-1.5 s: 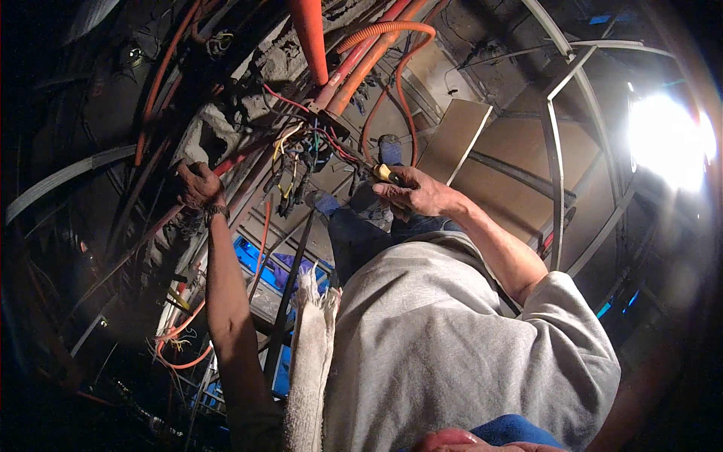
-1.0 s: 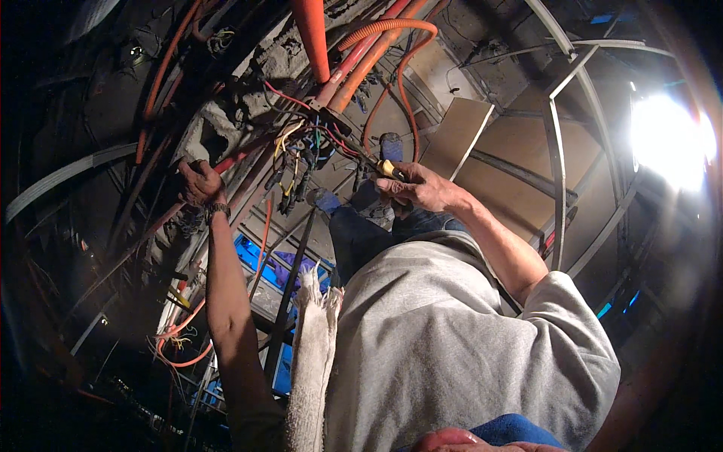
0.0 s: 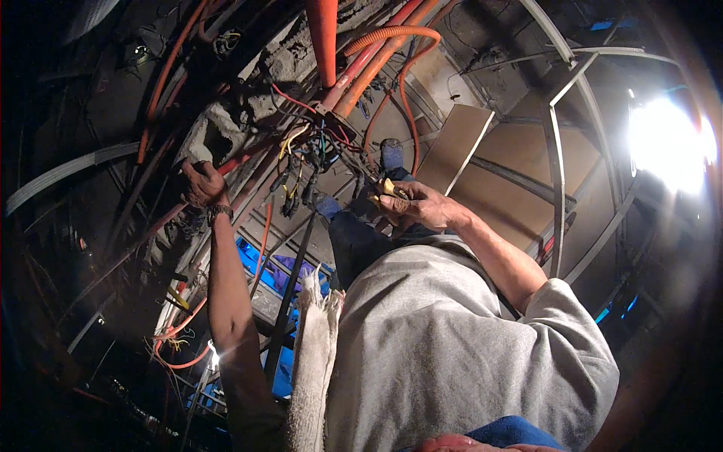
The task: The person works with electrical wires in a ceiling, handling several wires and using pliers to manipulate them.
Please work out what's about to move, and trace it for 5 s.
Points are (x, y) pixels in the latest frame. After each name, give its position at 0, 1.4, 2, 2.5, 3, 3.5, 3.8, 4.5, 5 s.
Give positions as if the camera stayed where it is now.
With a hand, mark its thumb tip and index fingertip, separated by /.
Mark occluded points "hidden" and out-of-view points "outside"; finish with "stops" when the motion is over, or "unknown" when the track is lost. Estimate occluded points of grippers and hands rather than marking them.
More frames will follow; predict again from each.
yellow-handled pliers: (383, 185) (373, 180) (373, 179) (374, 176) (378, 175) (376, 173) (371, 175) (381, 172) (378, 168)
right hand: (386, 200)/(381, 205) (375, 189)/(372, 200) (370, 192)/(378, 205) (372, 194)/(378, 194) (374, 195)/(380, 192) (377, 179)/(375, 192) (367, 190)/(378, 194) (375, 188)/(383, 193) (374, 180)/(384, 188)

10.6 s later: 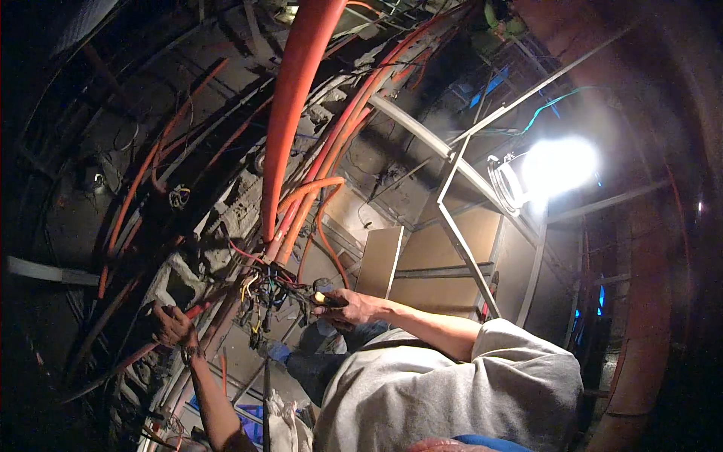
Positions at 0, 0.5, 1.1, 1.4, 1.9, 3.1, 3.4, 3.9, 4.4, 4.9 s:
right hand: (317, 314)/(314, 309) (318, 310)/(331, 315) (322, 310)/(338, 315) (324, 308)/(335, 313) (323, 304)/(333, 311) (322, 310)/(333, 315) (320, 308)/(321, 308) stops

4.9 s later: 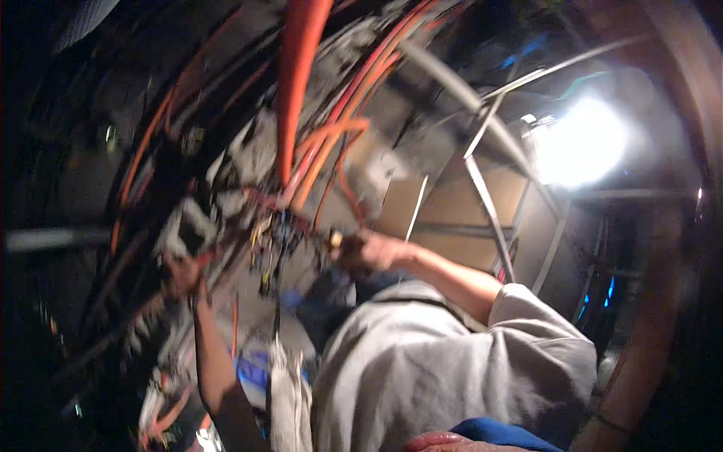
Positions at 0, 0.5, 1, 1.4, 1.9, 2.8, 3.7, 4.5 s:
right hand: (339, 257)/(342, 261) (343, 264)/(354, 271) (341, 259)/(342, 262) (332, 247)/(340, 262) (346, 262)/(349, 255) (336, 250)/(343, 260) (355, 271)/(357, 262) (342, 257)/(338, 244)

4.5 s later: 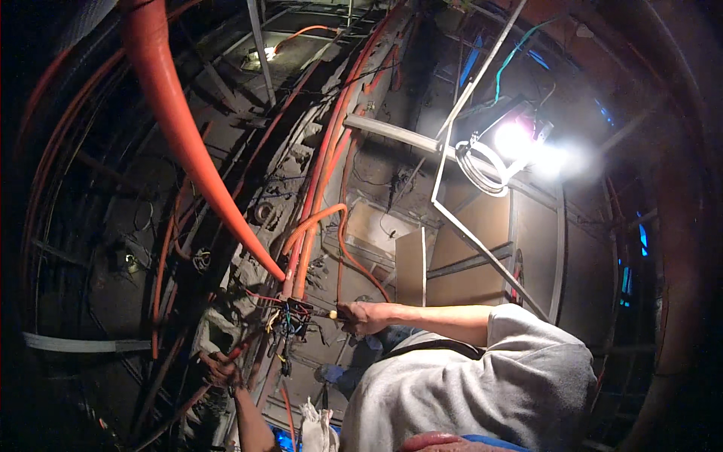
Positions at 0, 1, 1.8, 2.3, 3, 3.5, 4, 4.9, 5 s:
right hand: (345, 331)/(339, 321) (338, 331)/(339, 322) (348, 330)/(339, 321) (339, 329)/(342, 315) (346, 319)/(355, 322) (354, 334)/(342, 330) (339, 338)/(338, 328) stops

